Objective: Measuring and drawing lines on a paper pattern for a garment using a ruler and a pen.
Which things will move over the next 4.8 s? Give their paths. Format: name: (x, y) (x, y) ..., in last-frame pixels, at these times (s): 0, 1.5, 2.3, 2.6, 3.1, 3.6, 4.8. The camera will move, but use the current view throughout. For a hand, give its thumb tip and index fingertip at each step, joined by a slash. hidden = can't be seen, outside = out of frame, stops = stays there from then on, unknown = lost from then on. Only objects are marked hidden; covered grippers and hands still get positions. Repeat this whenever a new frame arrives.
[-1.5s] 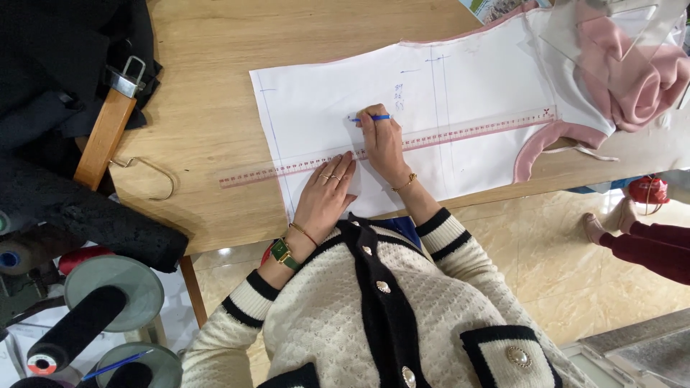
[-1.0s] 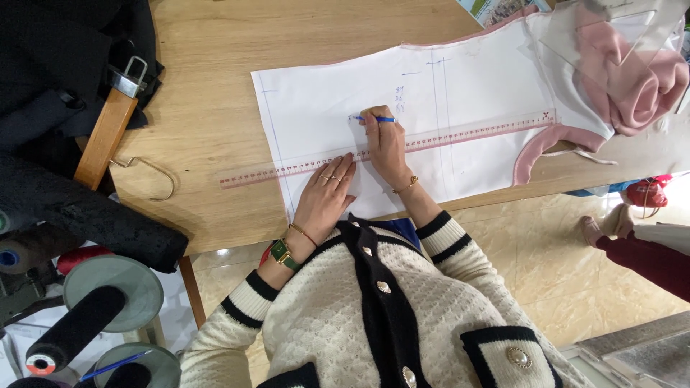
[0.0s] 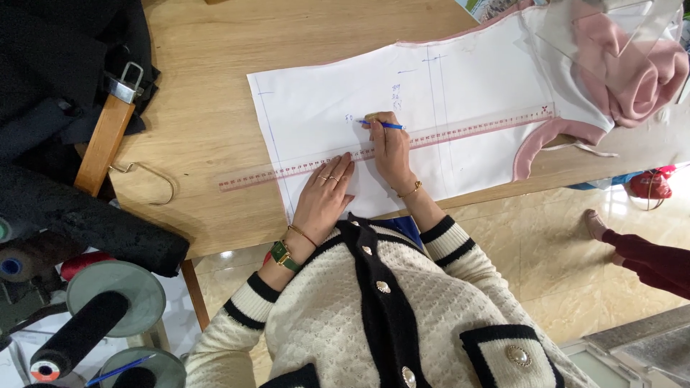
blue pen: (382, 124) (395, 125) (398, 124) (398, 124) (397, 124) (401, 123) (459, 175)
left hand: (350, 197)/(353, 163) (350, 197)/(354, 163) (350, 197)/(353, 164) (350, 197)/(353, 164) (350, 198)/(354, 164) (350, 198)/(353, 164) (373, 201)/(374, 186)
right hand: (377, 120)/(370, 121) (390, 119)/(382, 120) (397, 119)/(387, 121) (396, 119)/(386, 122) (396, 119)/(387, 120) (401, 118)/(390, 120) (457, 171)/(440, 166)

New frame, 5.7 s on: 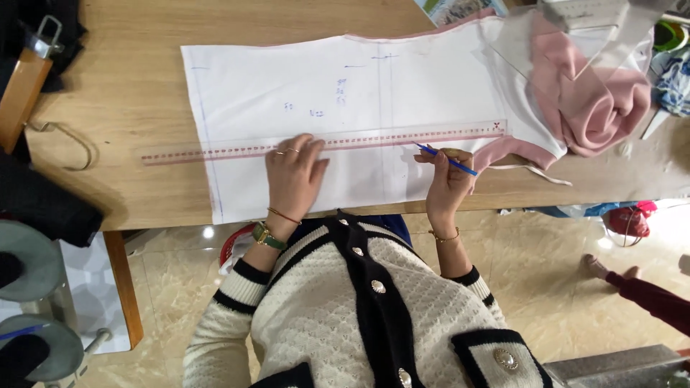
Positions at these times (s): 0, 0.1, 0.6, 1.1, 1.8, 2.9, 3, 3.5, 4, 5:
long clear pink ruler: (325, 141) (325, 140) (317, 146) (285, 171) (292, 175) (289, 178) (286, 183) (285, 230) (282, 245) (283, 214)
blue pen: (446, 160) (451, 160) (474, 159) (381, 120) (313, 83) (345, 201) (357, 190) (335, 194) (320, 203) (342, 175)
left hand: (327, 158)/(323, 144) (327, 152)/(318, 133) (307, 160)/(294, 162) (293, 217)/(280, 201) (300, 217)/(283, 203) (298, 220)/(283, 204) (295, 227)/(281, 212) (296, 252)/(280, 242) (289, 263)/(273, 247) (292, 239)/(277, 225)
right hand: (442, 154)/(441, 155) (447, 154)/(451, 156) (477, 151)/(481, 155) (384, 114)/(371, 116) (313, 84)/(303, 78) (337, 209)/(333, 205) (352, 194)/(345, 195) (335, 192)/(324, 195) (320, 202)/(312, 203) (342, 174)/(335, 176)

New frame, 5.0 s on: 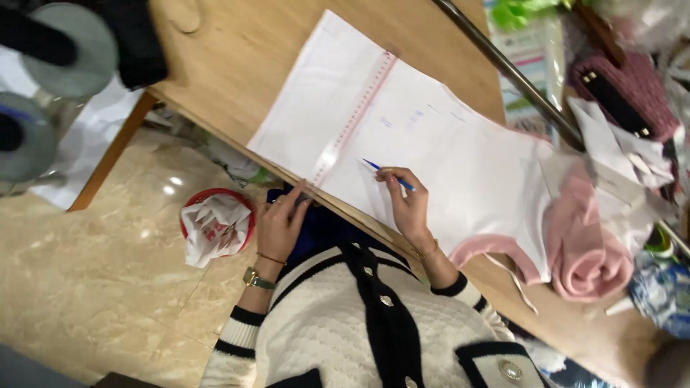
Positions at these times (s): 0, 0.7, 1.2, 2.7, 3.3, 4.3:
long clear pink ruler: (315, 178) (325, 176) (304, 218) (347, 145) (308, 203) (312, 173)
blue pen: (388, 175) (394, 173) (392, 177) (429, 183) (412, 183) (405, 184)
left hand: (305, 203)/(303, 183) (311, 204)/(310, 182) (293, 244)/(296, 220) (341, 160)/(350, 135) (301, 227)/(300, 205) (290, 193)/(308, 177)
right hand: (389, 174)/(382, 172) (399, 175)/(385, 170) (398, 178)/(384, 173) (439, 201)/(422, 176) (420, 196)/(399, 181) (417, 195)/(397, 181)

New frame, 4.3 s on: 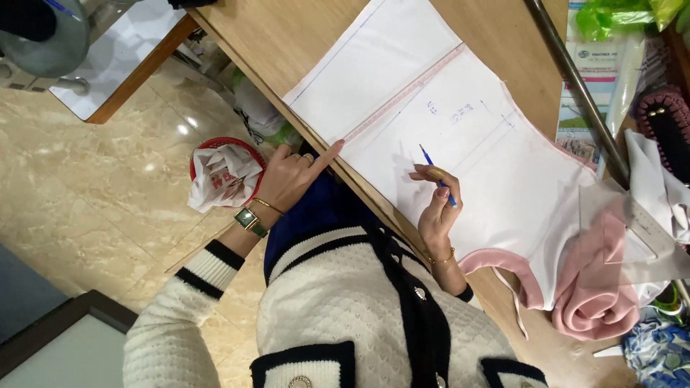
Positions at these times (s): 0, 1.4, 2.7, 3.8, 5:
long clear pink ruler: (343, 141) (339, 153) (417, 118) (449, 118) (335, 176)
blue pen: (438, 176) (441, 180) (473, 197) (351, 173) (455, 168)
left hand: (314, 156)/(338, 144) (325, 175)/(331, 150) (411, 115)/(450, 110) (436, 137)/(461, 116) (327, 192)/(333, 170)
right hand: (449, 190)/(429, 171) (451, 195)/(427, 175) (481, 222)/(480, 191) (344, 194)/(337, 176) (483, 171)/(456, 164)

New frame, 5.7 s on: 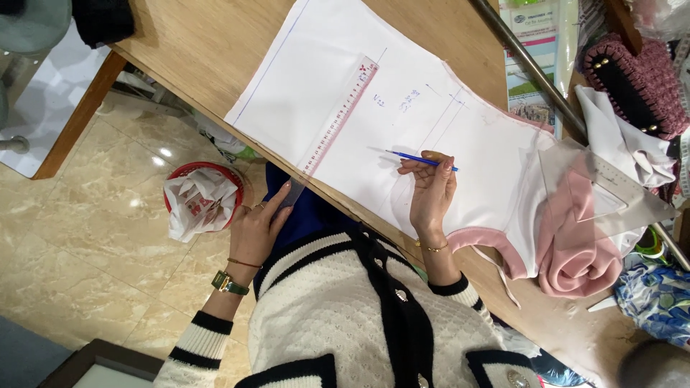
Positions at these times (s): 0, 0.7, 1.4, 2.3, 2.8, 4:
long clear pink ruler: (293, 191) (294, 188) (292, 192) (289, 177) outside (318, 66)
blue pen: (423, 161) (417, 162) (413, 83) (480, 114) (329, 147) (451, 147)
left hand: (289, 210)/(290, 187) (291, 208)/(291, 185) (290, 210)/(289, 186) (278, 204)/(267, 168) outside (245, 9)/(246, 10)
right hand: (455, 163)/(426, 156) (444, 162)/(415, 157) (426, 83)/(416, 76) (483, 110)/(467, 102) (292, 128)/(323, 89) (452, 133)/(462, 124)

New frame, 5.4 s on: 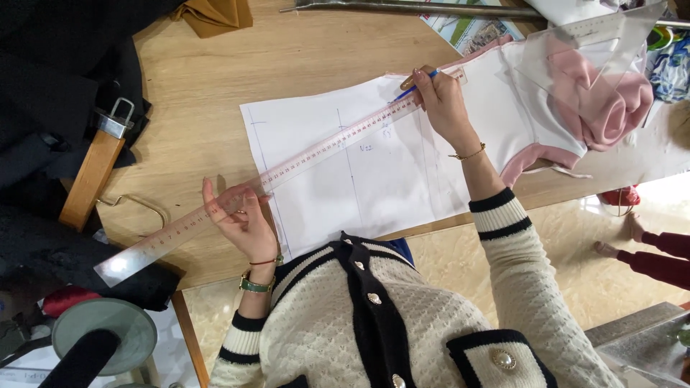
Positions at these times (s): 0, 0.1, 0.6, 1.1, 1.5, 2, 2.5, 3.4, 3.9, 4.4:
long clear pink ruler: (289, 169) (289, 169) (288, 167) (284, 167) (276, 158) (263, 155) (253, 140) (216, 134) stops
blue pen: (415, 87) (415, 88) (449, 73) (414, 93) (340, 118) (383, 98) (305, 104) (267, 107) (332, 94) (225, 127)
left hand: (248, 190)/(205, 181) (248, 190)/(207, 181) (246, 187)/(208, 176) (245, 185)/(204, 174) (235, 174)/(194, 155) (222, 166)/(184, 149) (214, 144)/(183, 125) (178, 131)/(157, 124) stops
right hand: (418, 69)/(422, 107) (418, 71)/(414, 104) (450, 58)/(439, 76) (399, 91)/(405, 98) (325, 122)/(334, 128) (366, 97)/(376, 107) (294, 94)/(297, 114) (259, 113)/(270, 118) (319, 98)/(325, 108) (207, 131)/(206, 134)

